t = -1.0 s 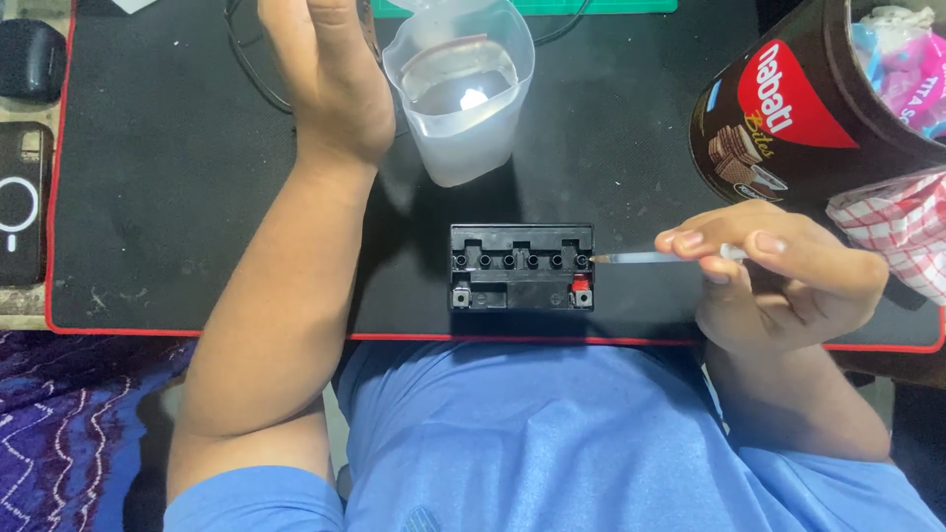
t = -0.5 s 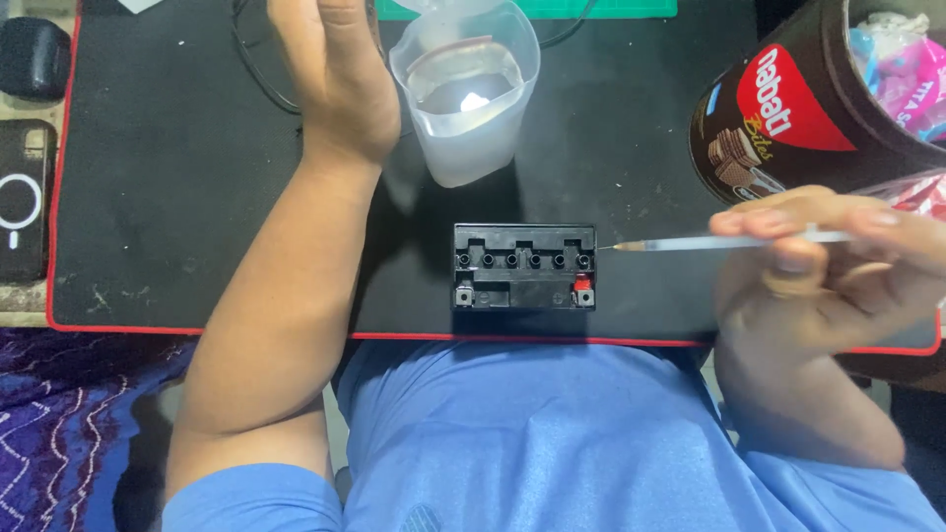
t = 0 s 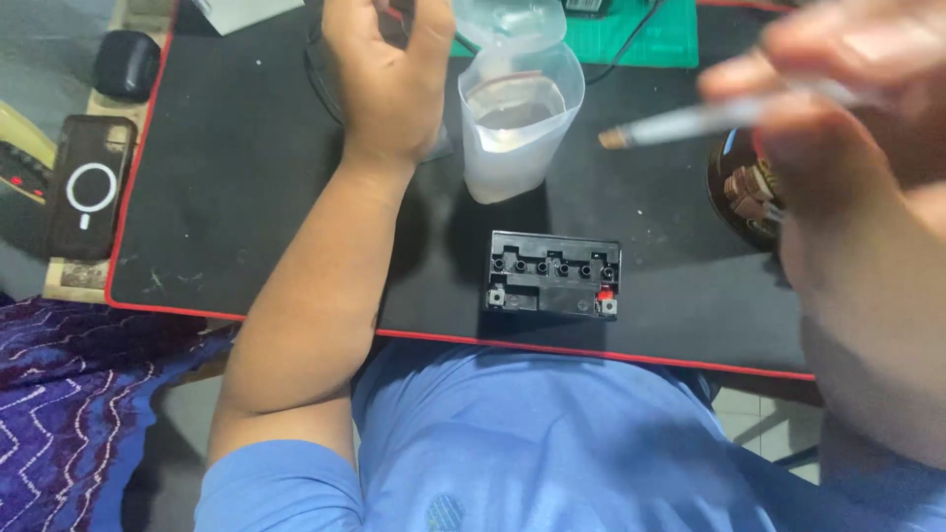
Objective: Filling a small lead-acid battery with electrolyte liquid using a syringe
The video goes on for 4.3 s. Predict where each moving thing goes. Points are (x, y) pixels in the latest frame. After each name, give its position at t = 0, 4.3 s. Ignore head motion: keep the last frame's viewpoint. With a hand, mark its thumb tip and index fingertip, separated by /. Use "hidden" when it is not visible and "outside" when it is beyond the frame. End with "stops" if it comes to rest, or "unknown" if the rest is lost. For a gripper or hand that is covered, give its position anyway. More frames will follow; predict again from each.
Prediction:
thin clear plastic syringe: (724, 115) (738, 242)
right hand: (785, 109)/(803, 61) (780, 236)/(820, 227)

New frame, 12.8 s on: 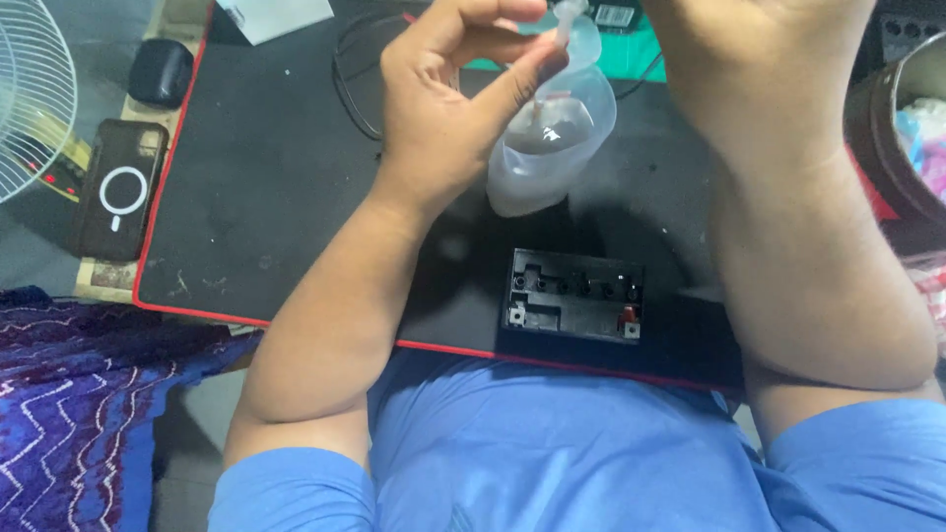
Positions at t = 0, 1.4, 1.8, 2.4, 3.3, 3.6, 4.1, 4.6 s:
left hand: (557, 58)/(537, 24) (563, 67)/(539, 20) (561, 67)/(538, 21) (558, 64)/(504, 56) (560, 66)/(518, 57) (560, 68)/(518, 56) (503, 35)/(507, 11) (422, 0)/outside

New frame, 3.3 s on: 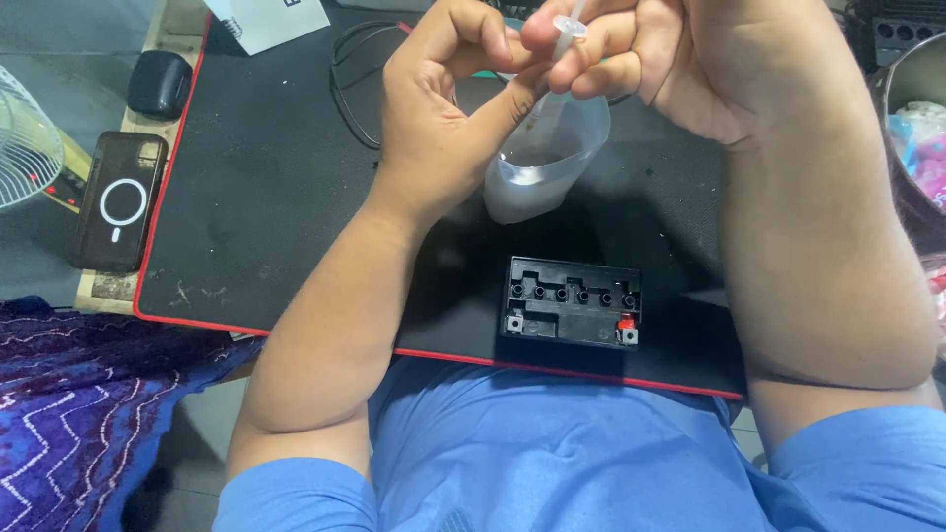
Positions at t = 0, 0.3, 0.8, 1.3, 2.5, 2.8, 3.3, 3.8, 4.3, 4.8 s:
thin clear plastic syringe: (559, 56) (558, 56) (564, 60) hidden (735, 292) (731, 294) (722, 302) (719, 300) (716, 308) (711, 306)
left hand: (551, 72)/(510, 64) (552, 74)/(510, 63) (493, 44)/(498, 19) (414, 10)/outside (431, 36)/(451, 30) (435, 43)/(450, 39) (447, 46)/(467, 34) (441, 51)/(460, 21) (441, 45)/(460, 31) (442, 40)/(461, 28)

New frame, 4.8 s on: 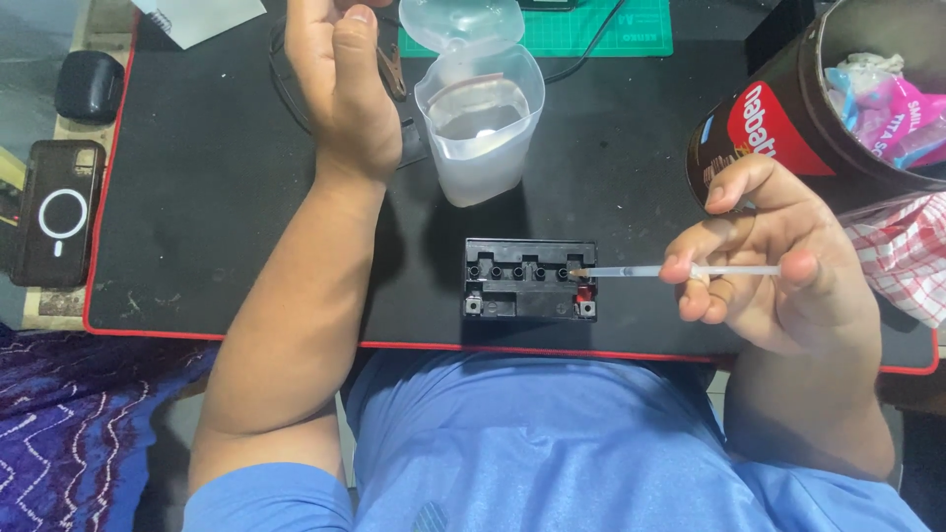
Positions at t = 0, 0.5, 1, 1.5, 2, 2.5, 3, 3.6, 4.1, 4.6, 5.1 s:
thin clear plastic syringe: (659, 270) (655, 272) (653, 272) (648, 272) (644, 274) (642, 276) (641, 285) (652, 282) (737, 240) (564, 9) (493, 15)
left hand: (360, 14)/(383, 1) (365, 15)/outside (368, 13)/(387, 3) (371, 12)/(382, 23) (366, 6)/(373, 34) (359, 2)/(366, 35) (357, 2)/(375, 7) outside/(362, 36) (364, 11)/(386, 9) (367, 8)/outside (469, 49)/(435, 7)
right hand: (805, 266)/(723, 208) (784, 266)/(726, 215) (767, 269)/(731, 223) (750, 267)/(732, 225) (731, 269)/(734, 233) (720, 276)/(739, 238) (718, 293)/(745, 266) (736, 287)/(763, 268) (855, 276)/(871, 209) outside outside

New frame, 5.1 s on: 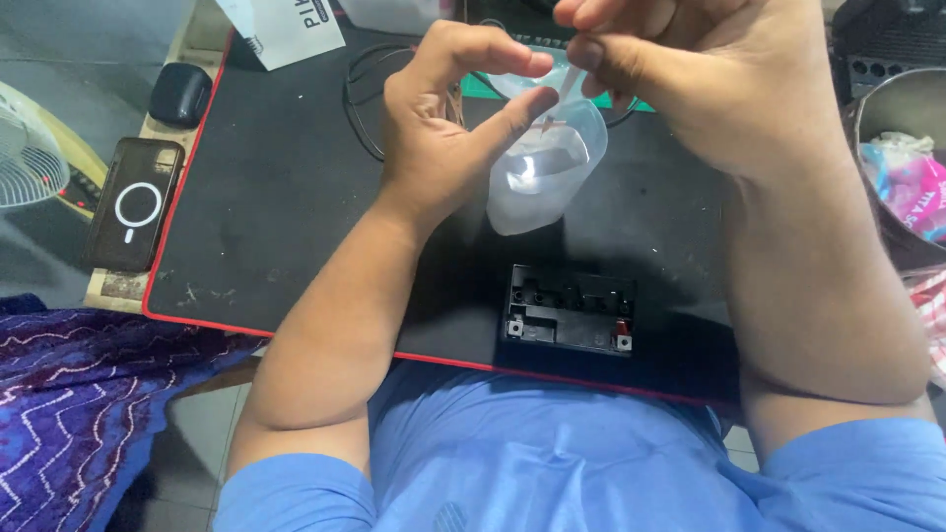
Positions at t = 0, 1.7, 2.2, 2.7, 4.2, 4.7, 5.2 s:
left hand: (551, 100)/(528, 64) (551, 97)/(532, 81) (547, 96)/(526, 79) (546, 97)/(525, 78) (439, 49)/(470, 33) (441, 49)/(474, 30) (455, 55)/(482, 44)

